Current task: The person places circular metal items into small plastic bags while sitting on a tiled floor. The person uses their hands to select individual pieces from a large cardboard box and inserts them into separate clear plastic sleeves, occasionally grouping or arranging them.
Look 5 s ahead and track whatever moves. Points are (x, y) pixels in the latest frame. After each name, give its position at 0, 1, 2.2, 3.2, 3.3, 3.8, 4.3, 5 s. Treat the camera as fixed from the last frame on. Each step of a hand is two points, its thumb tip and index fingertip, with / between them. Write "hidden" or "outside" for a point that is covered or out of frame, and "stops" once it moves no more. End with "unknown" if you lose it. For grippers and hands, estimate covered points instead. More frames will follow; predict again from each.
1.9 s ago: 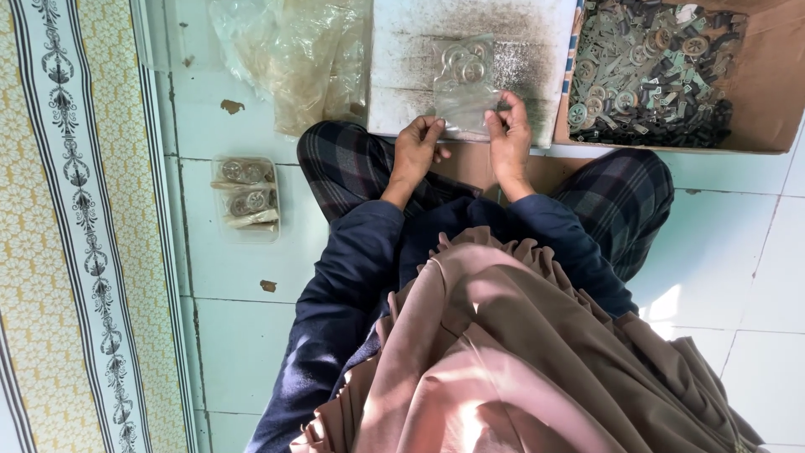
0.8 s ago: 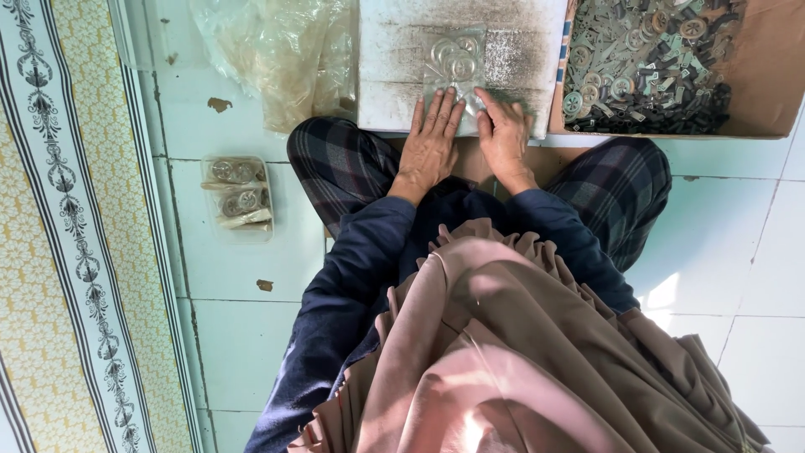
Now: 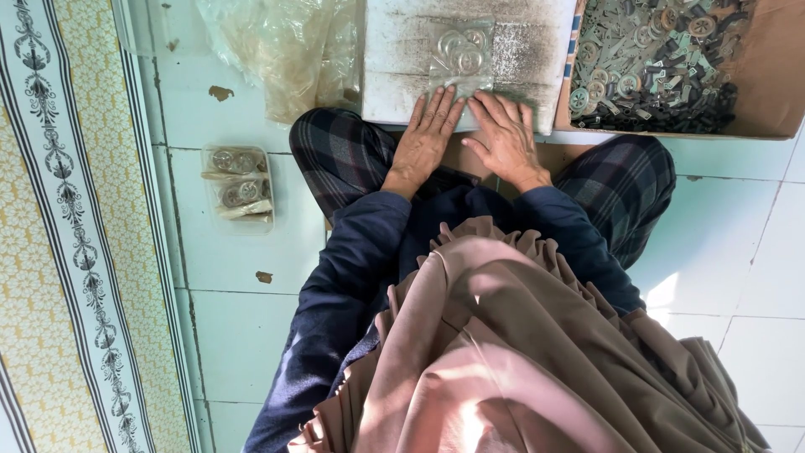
small clear plastic bag of metal discs: (462, 63) (462, 65) (464, 60) (466, 58) (464, 57) (466, 54) (468, 55) (473, 49)
left hand: (444, 129)/(463, 100) (436, 92)/(430, 96) (444, 95)/(441, 89) (436, 83)/(442, 79) (432, 89)/(444, 79) (446, 84)/(435, 81) (443, 77)/(432, 70) (430, 80)/(471, 68)
right hand: (463, 142)/(470, 101) (486, 85)/(488, 75) (486, 93)/(488, 86) (489, 91)/(488, 84) (485, 94)/(489, 84) (489, 77)/(496, 76) (489, 69)/(501, 77) outside

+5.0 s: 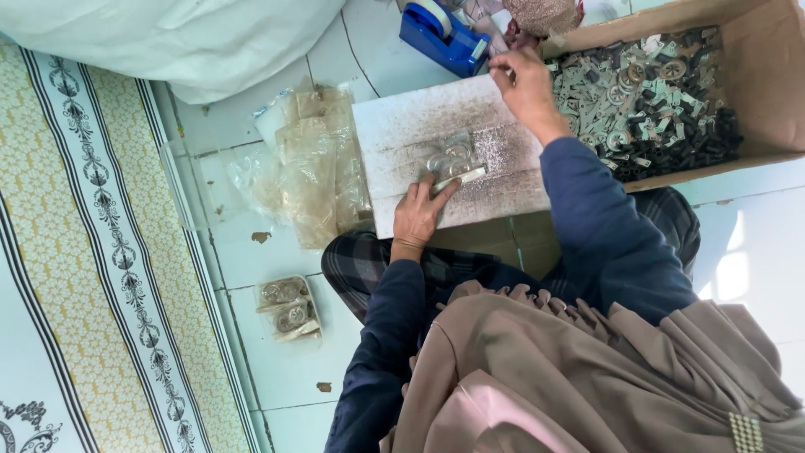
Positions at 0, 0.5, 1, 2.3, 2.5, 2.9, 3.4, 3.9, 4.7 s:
small clear plastic bag of metal discs: (454, 161) (453, 163) (454, 160) (455, 159) (457, 154) (454, 151) (454, 149) (447, 161) (333, 292)
left hand: (425, 193)/(456, 178) (425, 194)/(457, 177) (425, 192)/(455, 176) (425, 191)/(457, 174) (427, 188)/(457, 170) (438, 184)/(458, 171) (436, 185)/(456, 172) (411, 181)/(411, 164) (331, 306)/(316, 299)
right hand: (493, 73)/(492, 67) (467, 43)/(470, 40) (488, 50)/(485, 51) (494, 47)/(496, 47) (498, 66)/(498, 62) (476, 160)/(475, 153) (471, 160)/(485, 135) (458, 154)/(464, 147) (338, 306)/(323, 295)

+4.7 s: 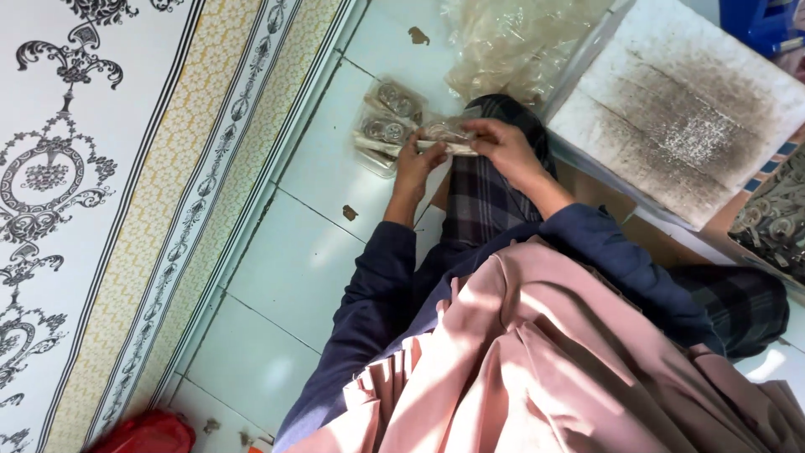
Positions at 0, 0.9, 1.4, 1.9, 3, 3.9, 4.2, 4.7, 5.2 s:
small clear plastic bag of metal discs: (447, 135) (392, 119) stops
brown patterned cloth: outside outside outside outside (621, 174) (613, 188) (627, 188) (600, 179) (579, 186)
left hand: (445, 141)/(424, 129) (490, 93)/(490, 65) (653, 138)/(663, 135) (652, 143)/(668, 141) (610, 180)/(599, 148) (605, 169)/(602, 186) (638, 180)/(629, 185) (616, 161)/(605, 178) (589, 155)/(592, 167)
right hand: (468, 142)/(464, 122) (569, 127)/(569, 110) outside outside (720, 204)/(670, 158) (707, 232)/(645, 187) (708, 222)/(643, 187) (699, 232)/(633, 190) (661, 219)/(612, 219)

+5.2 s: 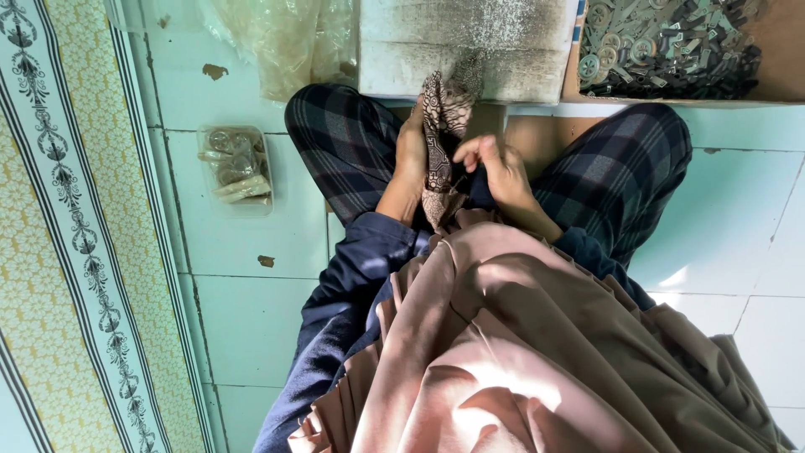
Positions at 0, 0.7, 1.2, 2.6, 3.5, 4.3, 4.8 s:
brown patterned cloth: (440, 126) (462, 102) (450, 103) outside outside stops
left hand: (415, 99)/(429, 108) (426, 120)/(439, 115) (473, 132)/(495, 115) (473, 93)/(473, 80) (587, 28)/(608, 1) (611, 29)/(623, 13) outside
right hand: (487, 135)/(455, 155) (442, 177)/(430, 134) (468, 132)/(448, 99) outside (615, 37)/(627, 13) (631, 25)/(638, 13) outside

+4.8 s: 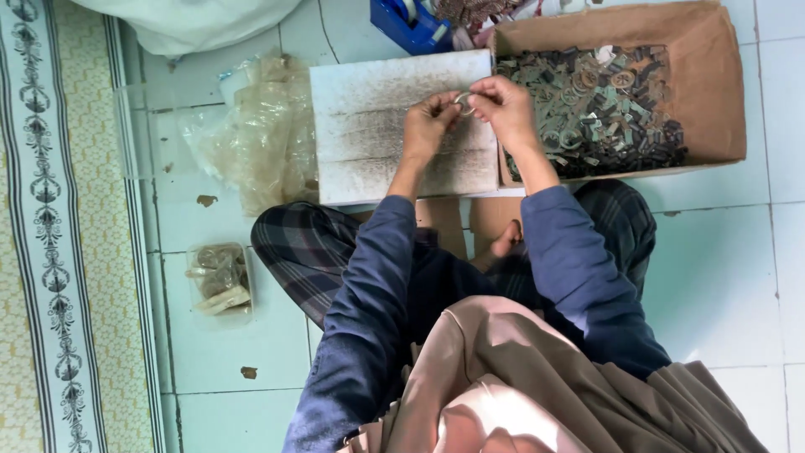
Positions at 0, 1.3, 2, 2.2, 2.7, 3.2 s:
round metal disc: (459, 104) (403, 78) stops
round metal disc: (467, 102) (431, 73) (425, 71) stops
left hand: (459, 106)/(461, 94) (391, 72)/(389, 68) (396, 70)/(383, 59) (410, 75)/(390, 61) (515, 135)/(515, 129) (519, 133)/(539, 112)
right hand: (469, 99)/(471, 92) (435, 67)/(438, 66) (435, 74)/(437, 67) (439, 94)/(438, 81) (530, 139)/(529, 124) (537, 133)/(538, 129)

